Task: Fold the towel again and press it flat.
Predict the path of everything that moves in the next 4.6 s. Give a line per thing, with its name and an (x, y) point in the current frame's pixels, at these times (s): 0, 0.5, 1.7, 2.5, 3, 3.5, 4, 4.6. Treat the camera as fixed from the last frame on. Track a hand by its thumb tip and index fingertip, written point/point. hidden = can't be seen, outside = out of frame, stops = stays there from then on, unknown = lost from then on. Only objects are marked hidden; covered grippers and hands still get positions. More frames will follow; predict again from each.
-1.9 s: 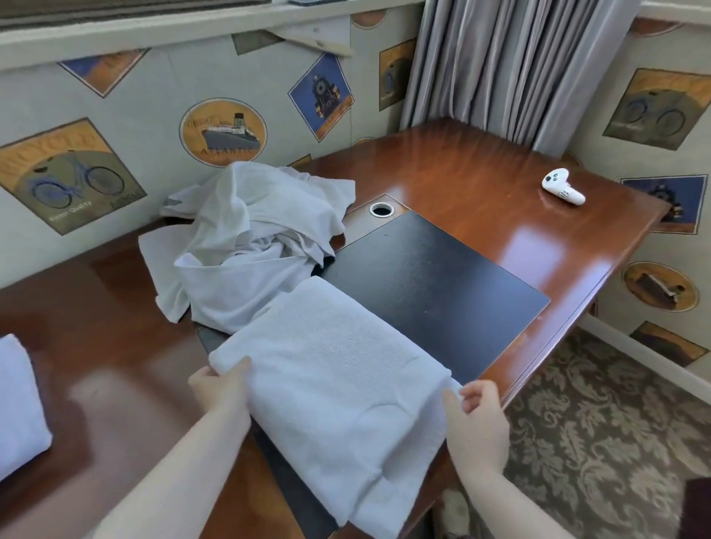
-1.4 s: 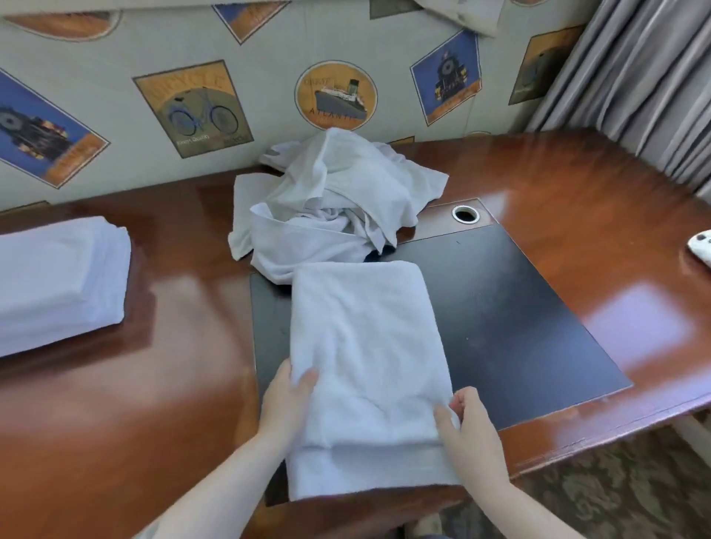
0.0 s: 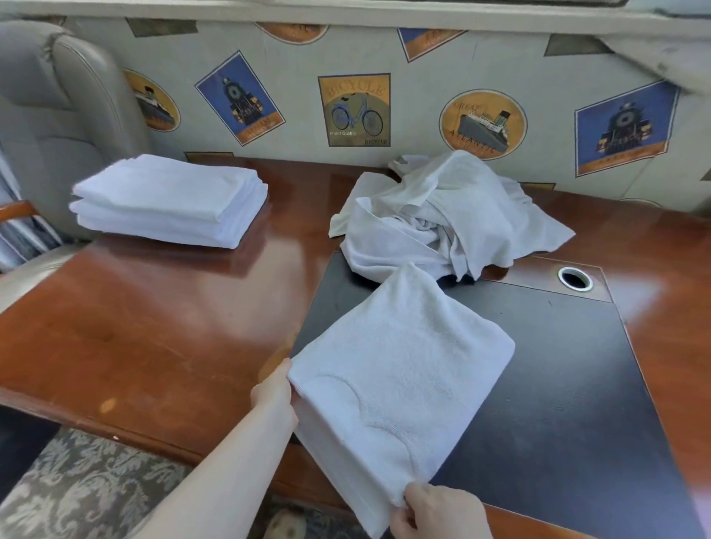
white embroidered towel: (400, 383) (395, 393) (385, 396) (416, 382) (460, 411) (456, 409) (429, 403) (442, 408)
left hand: (294, 358)/(292, 369) (286, 366)/(293, 374) (338, 334)/(319, 328) (463, 340)/(485, 351) (440, 396)/(449, 386) (446, 424)/(443, 377) (325, 369)/(324, 339) outside/(561, 507)
right hand: outside/(426, 523) outside (399, 335)/(401, 296) (435, 362)/(472, 325) (463, 430)/(525, 408) (555, 438)/(548, 408) outside outside

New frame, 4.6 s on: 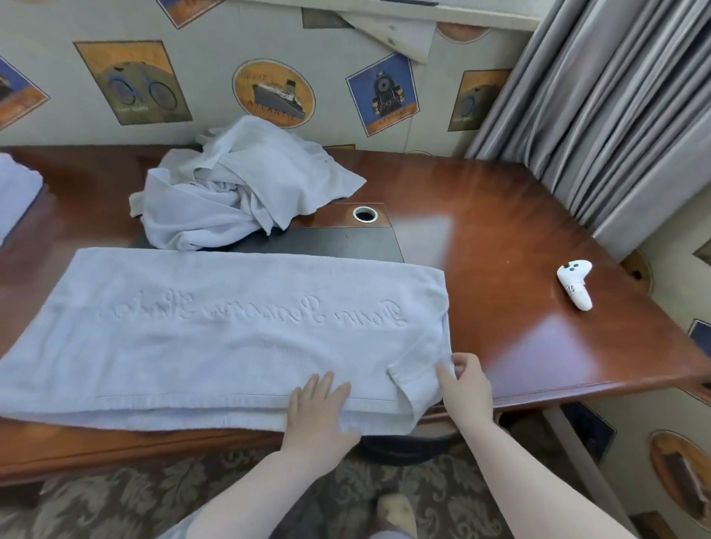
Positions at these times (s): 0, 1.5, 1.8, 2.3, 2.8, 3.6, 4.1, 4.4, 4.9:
white embroidered towel: (250, 336) (381, 302) (370, 307) (357, 314) (363, 308) (366, 302) (307, 303) (326, 305) (298, 294)
left hand: (356, 419)/(347, 374) (468, 304)/(468, 309) (459, 311)/(455, 310) (449, 266)/(452, 270) (464, 316)/(462, 319) (476, 343)/(462, 332) (410, 296)/(410, 291) (408, 307)/(410, 303) (389, 299)/(384, 293)
right hand: (439, 363)/(453, 357) (471, 313)/(475, 307) (459, 306)/(471, 301) (474, 412)/(473, 392) (470, 367)/(486, 366) (465, 342)/(464, 338) (448, 308)/(430, 309) (434, 315)/(415, 315) (453, 292)/(435, 280)

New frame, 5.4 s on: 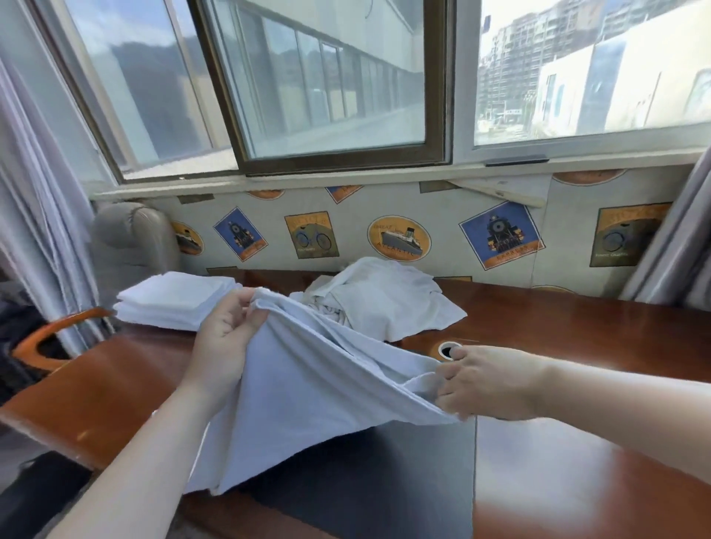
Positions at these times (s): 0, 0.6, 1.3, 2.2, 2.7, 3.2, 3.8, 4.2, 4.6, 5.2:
white embroidered towel: (311, 383) (207, 160) (186, 34) (175, 110) (189, 125) (203, 137) (263, 136) (376, 102) (306, 349) (201, 400)
left hand: (269, 303)/(277, 297) outside outside outside outside outside outside outside (144, 365)/(153, 364) (52, 396)/(50, 399)
right hand: (456, 404)/(455, 409) (281, 17)/(301, 39) outside outside outside outside outside outside (264, 197)/(262, 207) (171, 271)/(171, 276)

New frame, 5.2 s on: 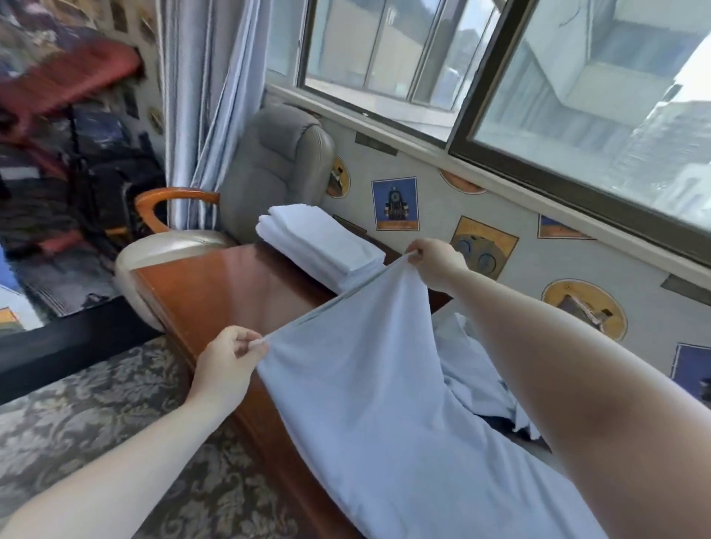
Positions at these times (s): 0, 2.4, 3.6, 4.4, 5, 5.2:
white embroidered towel: (389, 422) (352, 400) (373, 427) (373, 427) (392, 435) (388, 445)
left hand: (263, 340)/(261, 343) (400, 520)/(432, 505) outside (448, 474)/(463, 453) stops
right hand: (415, 252)/(405, 254) (470, 497)/(456, 496) outside (524, 489)/(560, 502) (550, 513)/outside outside

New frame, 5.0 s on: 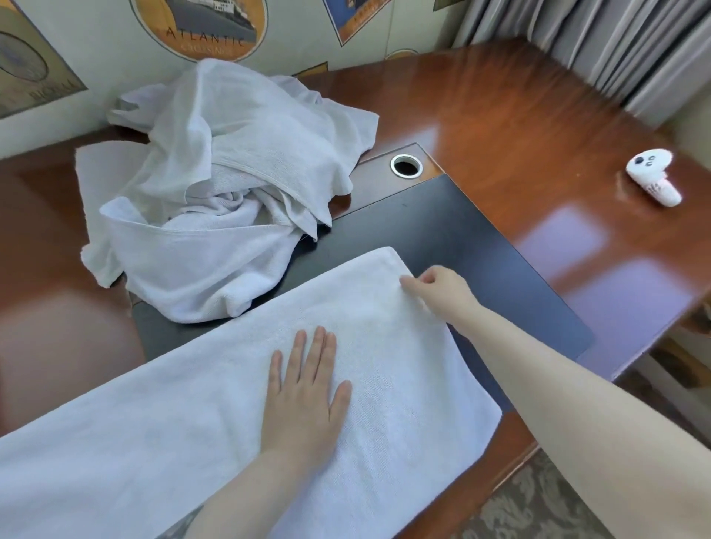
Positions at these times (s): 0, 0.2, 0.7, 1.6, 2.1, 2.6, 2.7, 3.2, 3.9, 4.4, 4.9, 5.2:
white embroidered towel: (261, 417) (269, 415) (276, 404) (285, 391) (352, 371) (337, 395) (337, 392) (288, 427) (294, 442) (276, 425) (292, 427) (286, 419)
left hand: (339, 383)/(325, 341) (341, 382)/(325, 337) (422, 362)/(432, 322) (362, 284)/(380, 269) (430, 220)/(432, 217) (345, 243)/(385, 254) (303, 270)/(353, 278) (208, 353)/(249, 357) (329, 455)/(328, 440) (315, 520)/(331, 524) (242, 418)/(265, 427) (192, 367)/(224, 372)
right hand: (404, 276)/(422, 291) (455, 391)/(470, 405) (471, 426)/(491, 414) (431, 433)/(421, 384) (564, 364)/(555, 363) (537, 455)/(538, 437) (518, 490)/(518, 479) outside (401, 530)/outside outside outside outside

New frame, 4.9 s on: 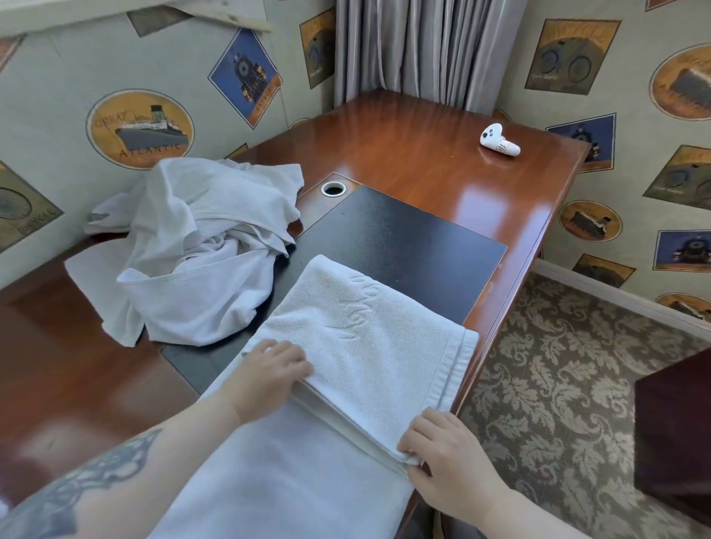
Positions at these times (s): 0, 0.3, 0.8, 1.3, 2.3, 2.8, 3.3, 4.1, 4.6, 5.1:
white embroidered towel: (322, 406) (315, 406) (335, 404) (335, 404) (326, 394) (311, 422) (308, 433) (283, 451) (280, 443) (261, 452)
left hand: (282, 373)/(301, 379) (228, 367)/(255, 357) (331, 322)/(344, 312) (366, 310)/(371, 280) (247, 330)/(277, 322) (149, 476)/(192, 443) (293, 450)/(231, 437) (196, 481)/(137, 480) outside (282, 489)/(296, 505)
right hand: (423, 468)/(414, 461) (418, 463)/(404, 461) (392, 366)/(384, 345) (415, 347)/(447, 319) (412, 442)/(394, 410) outside (344, 414)/(333, 366) (301, 376)/(280, 336) (343, 362)/(336, 333) (358, 398)/(364, 404)

